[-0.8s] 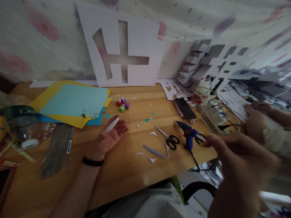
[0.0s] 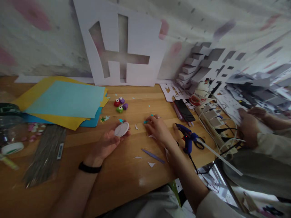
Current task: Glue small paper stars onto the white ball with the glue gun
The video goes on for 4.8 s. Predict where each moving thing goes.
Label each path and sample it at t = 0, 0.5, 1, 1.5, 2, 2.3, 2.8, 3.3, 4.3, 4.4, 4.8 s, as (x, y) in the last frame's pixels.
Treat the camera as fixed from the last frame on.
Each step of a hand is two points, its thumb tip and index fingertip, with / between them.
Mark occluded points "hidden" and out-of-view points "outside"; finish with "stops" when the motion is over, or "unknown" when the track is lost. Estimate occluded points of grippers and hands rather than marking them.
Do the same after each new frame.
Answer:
white disc with wire stars: (121, 130) (125, 129) (125, 128) (125, 129) (125, 128) (126, 128) (126, 129) (126, 129) (133, 135) (141, 140) (153, 153)
left hand: (118, 136)/(124, 122) (126, 136)/(125, 123) (127, 135)/(126, 123) (126, 135)/(126, 122) (127, 134)/(126, 123) (127, 135)/(126, 122) (128, 134)/(127, 123) (128, 134)/(127, 123) (130, 143)/(140, 127) (138, 152)/(150, 132) (143, 163)/(156, 140)
right hand: (146, 124)/(145, 121) (150, 121)/(150, 121) (155, 122)/(152, 122) (151, 121)/(149, 123) (147, 122)/(146, 122) (148, 121)/(148, 123) (152, 120)/(151, 124) (155, 121)/(152, 121) (172, 121)/(170, 116) (169, 123)/(166, 117) (185, 132)/(175, 125)

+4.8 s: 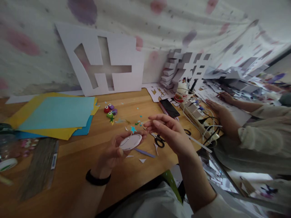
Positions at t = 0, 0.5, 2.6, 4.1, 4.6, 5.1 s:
white disc with wire stars: (130, 142) (118, 152) (120, 161) (120, 132) stops
left hand: (121, 150)/(135, 133) (105, 168)/(128, 136) (111, 177)/(128, 148) (123, 136)/(123, 126) stops
right hand: (154, 122)/(149, 119) (173, 135)/(165, 136) (156, 124)/(154, 134) unknown

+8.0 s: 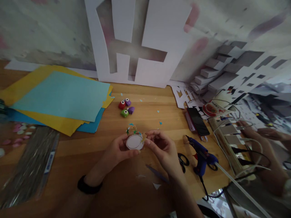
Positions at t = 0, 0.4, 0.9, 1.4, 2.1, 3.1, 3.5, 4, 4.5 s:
small green paper star: (144, 139) hidden hidden hidden (143, 142) (142, 145) stops
right hand: (145, 140)/(146, 135) (149, 138)/(151, 136) (145, 138)/(147, 141) (146, 140)/(148, 144) (146, 142)/(146, 145) (145, 143)/(146, 146) (143, 143)/(143, 144) (144, 141)/(147, 137) (143, 140)/(147, 141)

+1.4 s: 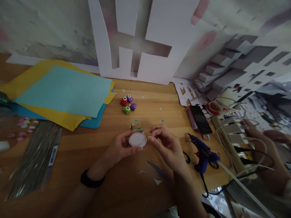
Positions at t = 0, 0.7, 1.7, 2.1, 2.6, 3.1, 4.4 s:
left hand: (144, 149)/(143, 133) (144, 149)/(143, 132) (144, 151)/(143, 133) (144, 152)/(143, 133) (144, 153)/(144, 136) (145, 152)/(144, 136) (145, 158)/(141, 134)
right hand: (149, 137)/(150, 141) (148, 139)/(149, 141) (147, 140)/(148, 143) (145, 140)/(145, 141) (146, 138)/(149, 134) (146, 137)/(150, 138) (152, 140)/(143, 146)

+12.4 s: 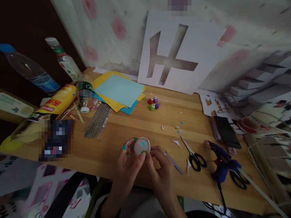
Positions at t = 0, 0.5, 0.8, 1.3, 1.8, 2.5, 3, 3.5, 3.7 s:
left hand: (142, 151)/(134, 141) (136, 151)/(134, 150) (139, 153)/(138, 154) (140, 154)/(138, 156) (138, 154)/(134, 154) (136, 152)/(132, 150) (134, 151)/(128, 142) (121, 145)/(122, 145) (111, 146)/(109, 146)
right hand: (147, 152)/(143, 161) (147, 153)/(144, 161) (145, 154)/(143, 163) (144, 155)/(142, 164) (142, 155)/(141, 163) (140, 154)/(137, 161) (147, 146)/(144, 156) (152, 148)/(149, 162) (154, 150)/(151, 163)

